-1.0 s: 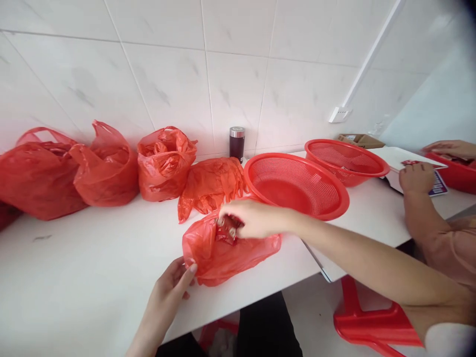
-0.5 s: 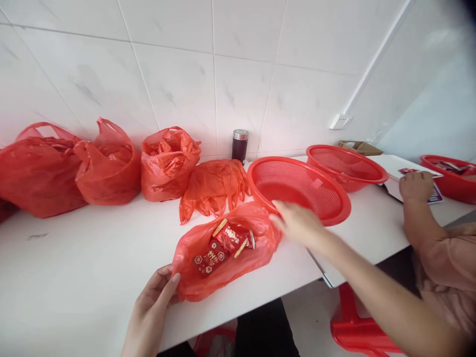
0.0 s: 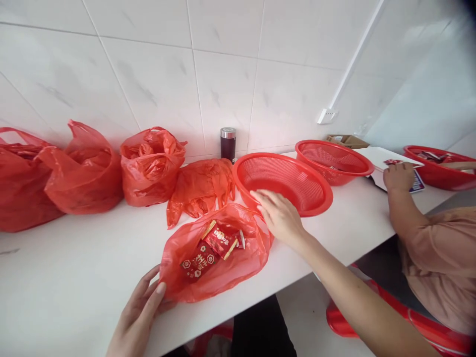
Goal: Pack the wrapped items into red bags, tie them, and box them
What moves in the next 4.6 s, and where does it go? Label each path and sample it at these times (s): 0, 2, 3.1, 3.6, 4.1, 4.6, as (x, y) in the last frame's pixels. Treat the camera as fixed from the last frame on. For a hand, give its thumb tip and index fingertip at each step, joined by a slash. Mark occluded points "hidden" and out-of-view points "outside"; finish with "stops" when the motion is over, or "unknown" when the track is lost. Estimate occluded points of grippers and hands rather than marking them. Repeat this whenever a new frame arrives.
small red plastic bag: (216, 255) (206, 273) outside outside (160, 307) (172, 280)
handful of red wrapped snacks: (222, 239) (207, 269) hidden hidden hidden hidden
right hand: (263, 209)/(253, 196) (263, 163)/(257, 145) (83, 244)/(59, 216) (123, 290)/(96, 276) (155, 244)/(161, 258) (220, 227)/(224, 228)

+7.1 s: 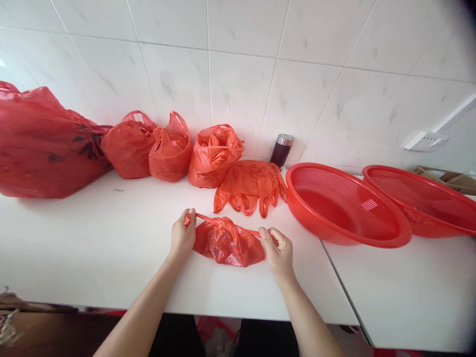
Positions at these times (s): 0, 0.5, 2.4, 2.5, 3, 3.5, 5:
small red plastic bag: (228, 243) (234, 240) (10, 254) stops
right hand: (262, 230)/(276, 247) (273, 222)/(280, 243) (278, 230)/(282, 243) (282, 233)/(287, 245) (394, 238)/(397, 229) (336, 253)/(334, 247) (296, 192)/(289, 195)

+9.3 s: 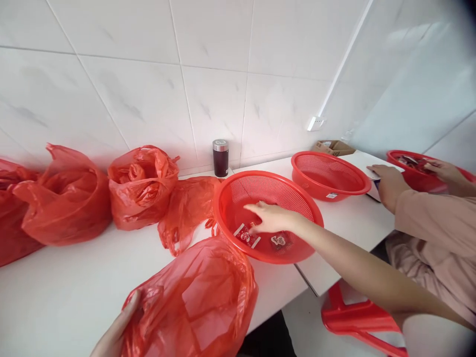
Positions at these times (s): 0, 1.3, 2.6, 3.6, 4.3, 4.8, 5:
small red plastic bag: (193, 302) (192, 309) (185, 313) (177, 317) (178, 317) (165, 323) (138, 348)
red wrapped candies with white ends: (248, 235) (213, 278) (221, 282) (221, 283) (220, 282) hidden hidden
red and white wrapped snacks: (278, 239) (275, 225) (179, 296) (177, 297) (182, 298) hidden hidden
left hand: (154, 298)/(164, 287) (150, 312)/(162, 295) (138, 308)/(132, 341) (120, 319)/(127, 315) (120, 334)/(122, 334) unknown
right hand: (249, 233)/(243, 209) (273, 233)/(260, 207) (269, 226)/(266, 217) (227, 259)/(224, 254) (240, 258)/(241, 244) (243, 220)/(244, 218) (255, 211)/(253, 202)

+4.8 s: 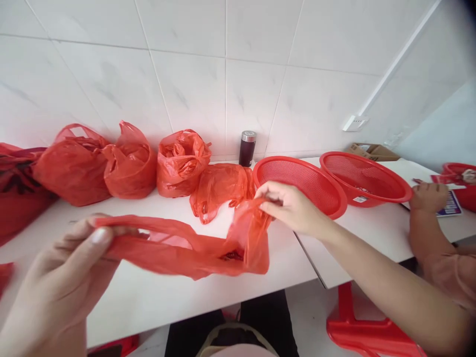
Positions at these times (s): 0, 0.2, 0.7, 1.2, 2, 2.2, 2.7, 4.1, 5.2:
small red plastic bag: (205, 248) (200, 235) (191, 287) (172, 324) (205, 236) (209, 236) (217, 234) (233, 257) (230, 261)
right hand: (270, 189)/(271, 188) (284, 179)/(284, 172) (192, 213)/(194, 201) (165, 222)/(169, 213) (202, 196)/(201, 203) (216, 204)/(229, 214) (222, 223)/(232, 218) (246, 236)/(249, 233) (246, 240)/(247, 245)

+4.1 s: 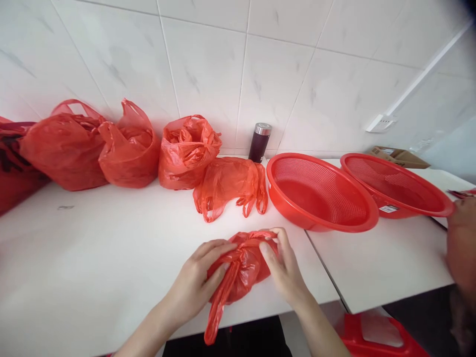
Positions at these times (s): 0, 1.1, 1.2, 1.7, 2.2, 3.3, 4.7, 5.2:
small red plastic bag: (240, 266) (236, 270) (232, 268) (224, 266) (237, 263) outside hidden hidden
red plastic colander basket: (395, 185) (395, 185) (395, 185) (395, 185) (395, 185) hidden (405, 178) (244, 169)
left hand: (224, 262)/(236, 247) (225, 253)/(236, 240) (219, 245)/(230, 234) (189, 257)/(199, 253) (225, 252)/(232, 241) outside unknown
right hand: (261, 244)/(263, 240) (258, 247)/(258, 253) (261, 247)/(263, 258) (273, 241)/(278, 258) (279, 246)/(277, 254) (277, 247)/(281, 244) (398, 193)/(398, 189) (354, 223)/(330, 223)

